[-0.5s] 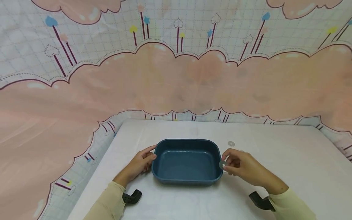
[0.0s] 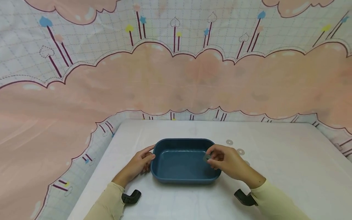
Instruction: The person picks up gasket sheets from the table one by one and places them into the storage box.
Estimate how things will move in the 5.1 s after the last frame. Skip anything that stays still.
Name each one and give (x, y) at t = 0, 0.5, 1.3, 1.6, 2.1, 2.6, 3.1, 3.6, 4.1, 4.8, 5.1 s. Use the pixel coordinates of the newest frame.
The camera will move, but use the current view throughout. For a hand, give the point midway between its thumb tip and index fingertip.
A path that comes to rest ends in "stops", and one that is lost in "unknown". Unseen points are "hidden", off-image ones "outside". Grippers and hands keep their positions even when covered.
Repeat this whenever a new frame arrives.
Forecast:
silver metal ring gasket: (207, 158) (197, 161) (176, 165) (171, 165) (169, 168) (168, 170) stops
right hand: (203, 159) (193, 160) (173, 164) (168, 164) (166, 167) (166, 169) (165, 168) (166, 164) (184, 160) (211, 155) (219, 152)

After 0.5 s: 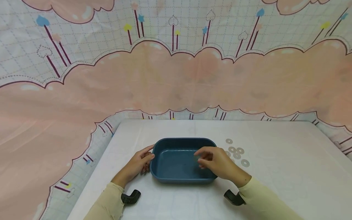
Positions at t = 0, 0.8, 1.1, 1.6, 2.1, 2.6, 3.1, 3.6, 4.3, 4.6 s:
silver metal ring gasket: (196, 160) (176, 164) (171, 165) (169, 167) (168, 170) stops
right hand: (192, 159) (173, 164) (168, 164) (165, 166) (165, 168) (165, 168) (166, 163) (184, 160) (210, 154) (218, 151)

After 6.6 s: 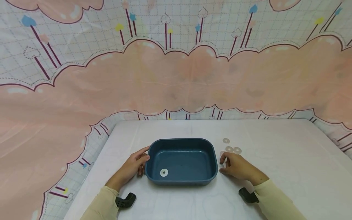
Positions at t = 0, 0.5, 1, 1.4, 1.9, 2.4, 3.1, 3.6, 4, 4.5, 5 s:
silver metal ring gasket: (222, 166) (222, 166) (222, 166) (222, 166) (222, 167) (224, 162) (217, 148) (204, 140) (189, 139) (178, 141) (171, 146)
right hand: (217, 167) (216, 167) (217, 167) (216, 166) (217, 167) (219, 162) (213, 148) (200, 140) (185, 139) (174, 140) (168, 145)

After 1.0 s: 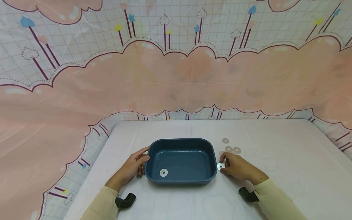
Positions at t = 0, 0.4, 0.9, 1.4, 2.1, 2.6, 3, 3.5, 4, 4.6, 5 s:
silver metal ring gasket: (221, 166) (221, 167) (222, 168) (223, 163) (217, 148) (203, 141) (188, 140) (178, 141) (170, 147) (164, 155) (164, 160)
right hand: (217, 168) (216, 167) (216, 168) (218, 162) (212, 148) (199, 141) (184, 139) (174, 141) (167, 146) (161, 153) (161, 157)

